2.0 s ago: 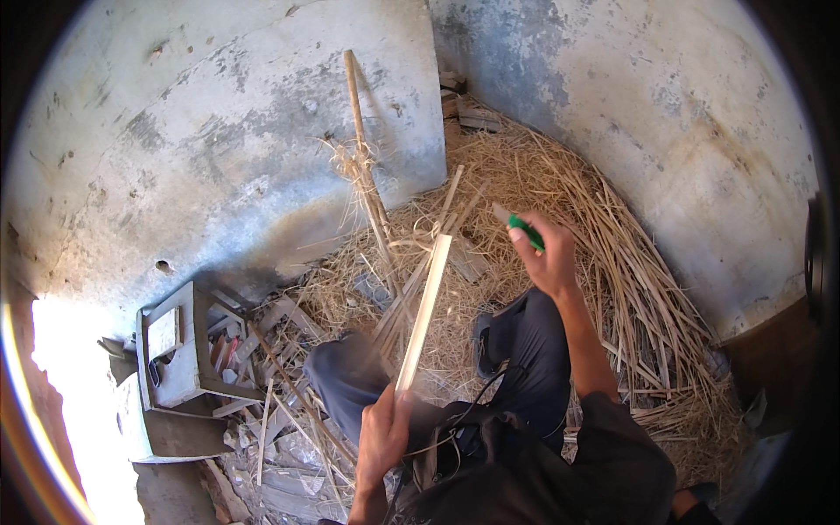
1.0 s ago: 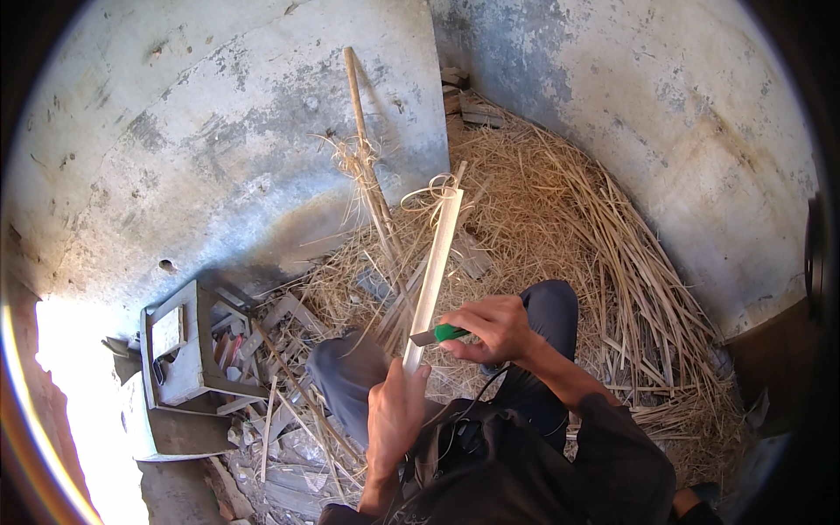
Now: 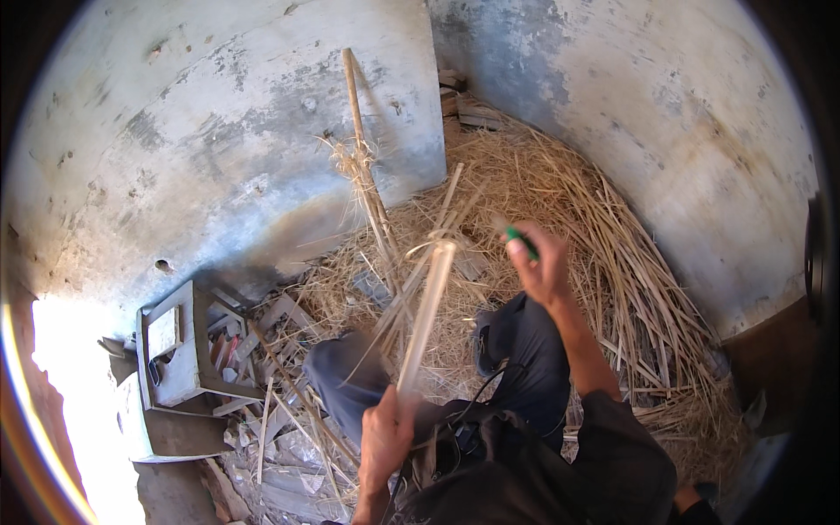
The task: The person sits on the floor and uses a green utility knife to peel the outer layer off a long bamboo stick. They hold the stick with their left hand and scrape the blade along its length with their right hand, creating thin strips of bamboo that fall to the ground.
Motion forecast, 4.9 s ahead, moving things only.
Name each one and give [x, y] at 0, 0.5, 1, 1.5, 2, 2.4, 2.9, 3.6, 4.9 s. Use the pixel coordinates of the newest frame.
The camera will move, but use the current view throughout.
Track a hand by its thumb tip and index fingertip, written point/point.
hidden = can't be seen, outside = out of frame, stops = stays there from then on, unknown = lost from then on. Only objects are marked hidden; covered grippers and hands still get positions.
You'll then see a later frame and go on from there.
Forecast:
green utility knife: [518, 238] [439, 338] [439, 336] [460, 305] [472, 278] [466, 284] [473, 283] [476, 298] [490, 253]
long flat bamboo strip: [420, 335] [413, 301] [410, 295] [418, 314] [419, 317] [424, 322] [432, 329] [420, 327] [433, 340]
left hand: [417, 397]/[407, 402] [414, 369]/[404, 377] [407, 368]/[412, 370] [414, 384]/[418, 386] [412, 391]/[413, 391] [418, 389]/[418, 388] [421, 398]/[423, 403] [412, 391]/[416, 408] [423, 400]/[424, 417]
right hand: [510, 242]/[505, 233] [436, 347]/[438, 328] [436, 347]/[437, 324] [455, 314]/[459, 293] [463, 285]/[466, 268] [460, 293]/[459, 275] [468, 290]/[469, 272] [470, 310]/[470, 292] [480, 262]/[486, 240]

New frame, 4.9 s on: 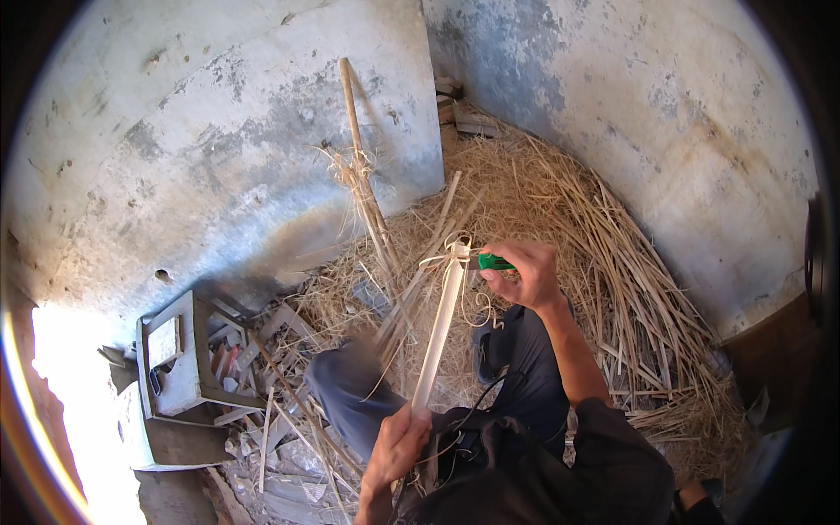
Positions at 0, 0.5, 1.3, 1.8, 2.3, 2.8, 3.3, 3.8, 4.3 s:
green utility knife: [490, 262] [508, 249] [544, 198] [543, 198] [545, 206] [516, 242] [444, 340] [436, 335] [444, 325]
long flat bamboo strip: [434, 349] [416, 340] [442, 317] [405, 311] [395, 334] [375, 319] [410, 297] [415, 292] [422, 291]
left hand: [425, 409]/[426, 426] [408, 401]/[413, 423] [410, 397]/[396, 374] [378, 377]/[342, 350] [382, 362]/[375, 348] [363, 370]/[352, 345] [391, 359]/[398, 349] [399, 358]/[405, 345] [403, 366]/[406, 351]
right hand: [480, 272]/[486, 250] [494, 252]/[487, 249] [508, 193]/[494, 190] [514, 185]/[496, 182] [531, 193]/[516, 185] [515, 251]/[503, 228] [439, 352]/[441, 329] [430, 344]/[433, 322] [443, 335]/[445, 313]

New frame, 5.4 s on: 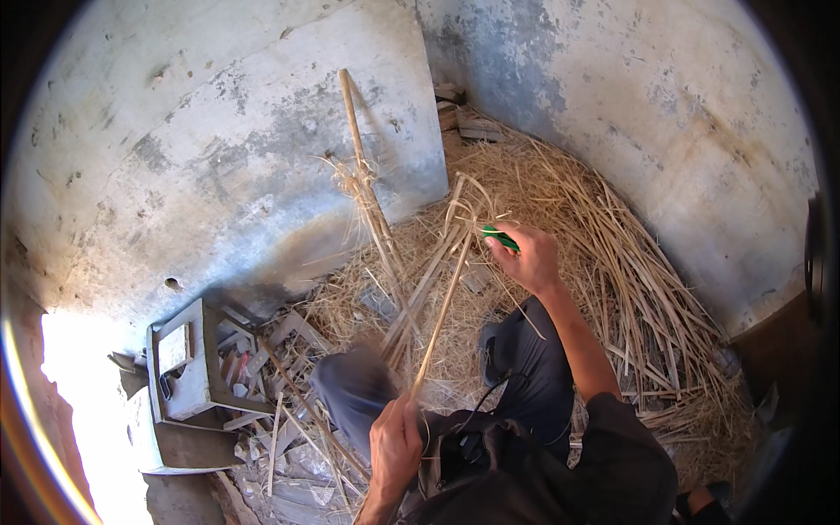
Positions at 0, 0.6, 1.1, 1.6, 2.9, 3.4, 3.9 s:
green utility knife: [495, 235] [487, 263] [444, 350] [445, 347] [513, 246] [487, 286] [447, 353]
long flat bamboo strip: [436, 333] [421, 320] [434, 303] [437, 302] [453, 343] [437, 322] [439, 304]
left hand: [412, 404]/[414, 394] [411, 387]/[399, 374] [421, 379]/[408, 363] [419, 379]/[413, 362] [425, 414]/[426, 401] [420, 395]/[410, 380] [427, 381]/[411, 365]
right hand: [487, 240]/[493, 227] [482, 271]/[480, 265] [439, 362]/[443, 338] [437, 355]/[442, 336] [503, 249]/[507, 238] [482, 290]/[475, 284] [439, 367]/[444, 342]

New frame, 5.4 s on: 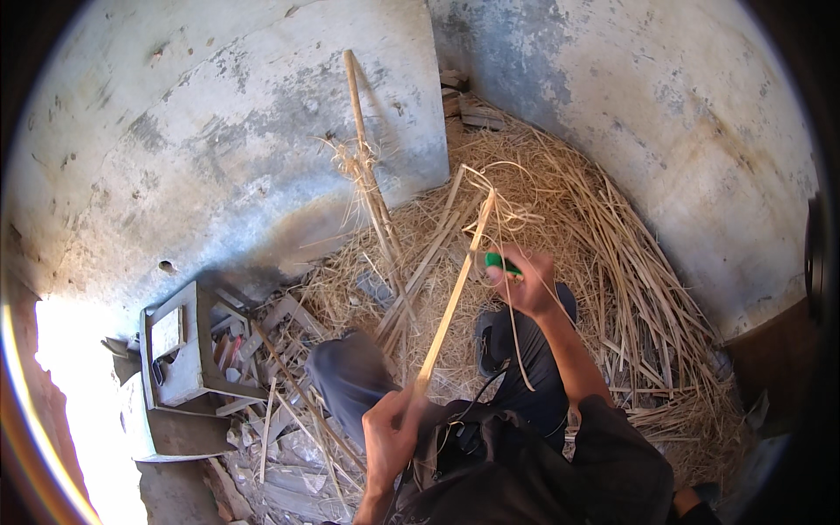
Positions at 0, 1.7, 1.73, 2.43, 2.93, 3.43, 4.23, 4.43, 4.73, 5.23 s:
green utility knife: [496, 261] [438, 341] [438, 340] [471, 274] [492, 228] [449, 308] [442, 323] [450, 305] [474, 259] [490, 235]
long flat bamboo strip: [446, 320] [430, 285] [430, 285] [430, 305] [436, 321] [424, 303] [430, 290] [430, 294] [433, 316] [436, 318]
left hand: [422, 399]/[419, 389] [407, 369]/[415, 363] [407, 369]/[415, 362] [404, 380]/[413, 371] [407, 399]/[414, 397] [402, 382]/[405, 373] [410, 373]/[410, 359] [410, 377]/[409, 364] [411, 394]/[412, 384] [409, 401]/[410, 391]
right hand: [488, 269]/[490, 250] [436, 353]/[437, 330] [436, 353]/[437, 330] [464, 286]/[469, 267] [484, 231]/[490, 221] [446, 317]/[448, 297] [440, 335]/[444, 313] [446, 316]/[452, 296] [467, 268]/[471, 252] [481, 241]/[485, 229]

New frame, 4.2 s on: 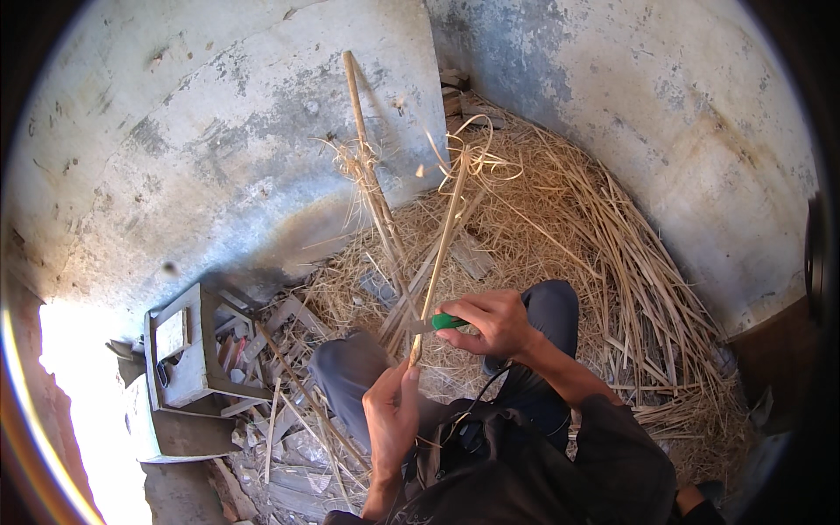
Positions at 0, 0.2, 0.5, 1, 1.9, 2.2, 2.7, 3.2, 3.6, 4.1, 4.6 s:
green utility knife: [444, 322] [451, 303] [475, 258] [491, 233] [499, 233] [491, 232] [443, 333] [446, 338] [449, 330] [468, 284] [510, 237]
long flat bamboo strip: [432, 289] [432, 293] [435, 315] [438, 317] [441, 325] [438, 316] [429, 291] [438, 283] [439, 283] [433, 299] [443, 317]
left hand: [412, 372]/[412, 358] [412, 376]/[411, 363] [414, 393]/[414, 383] [412, 400]/[413, 390] [413, 403]/[412, 388] [411, 397]/[407, 385] [415, 374]/[403, 361] [423, 366]/[413, 350] [422, 369]/[416, 354] [416, 381]/[411, 368] [418, 399]/[411, 385]
right hand: [441, 334]/[446, 312] [448, 315]/[453, 295] [468, 267]/[472, 251] [483, 240]/[486, 228] [481, 243]/[485, 233] [486, 230]/[480, 243] [441, 340]/[443, 319] [442, 349]/[443, 328] [446, 342]/[448, 320] [462, 297]/[465, 280] [503, 234]/[492, 241]

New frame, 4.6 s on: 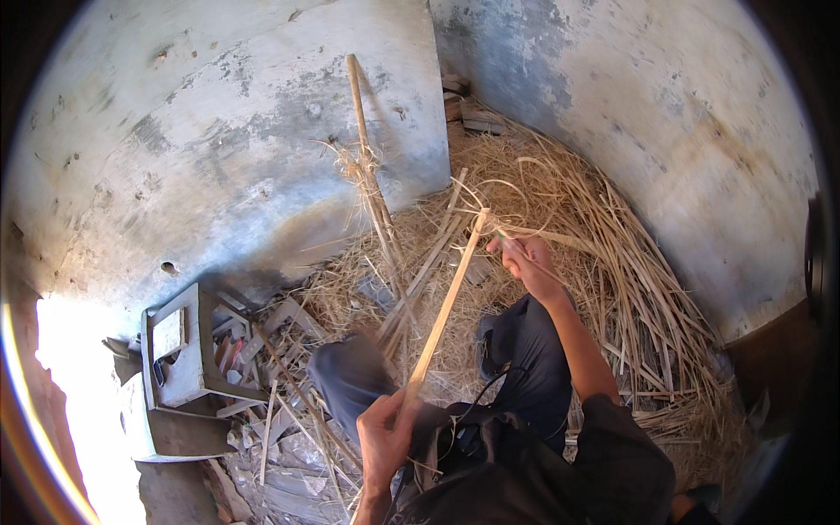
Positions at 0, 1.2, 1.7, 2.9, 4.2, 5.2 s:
green utility knife: [508, 241] [443, 347] [447, 338] [482, 278] [443, 324] [486, 234]
long flat bamboo strip: [441, 320] [440, 286] [439, 294] [436, 301] [427, 288] [432, 315]
left hand: [416, 402]/[409, 388] [426, 379]/[413, 364] [424, 384]/[416, 370] [416, 385]/[413, 375] [410, 370]/[409, 357] [409, 397]/[408, 386]
right hand: [501, 239]/[490, 246] [437, 361]/[441, 336] [444, 350]/[448, 327] [484, 285]/[472, 279] [440, 337]/[448, 318] [477, 249]/[484, 236]

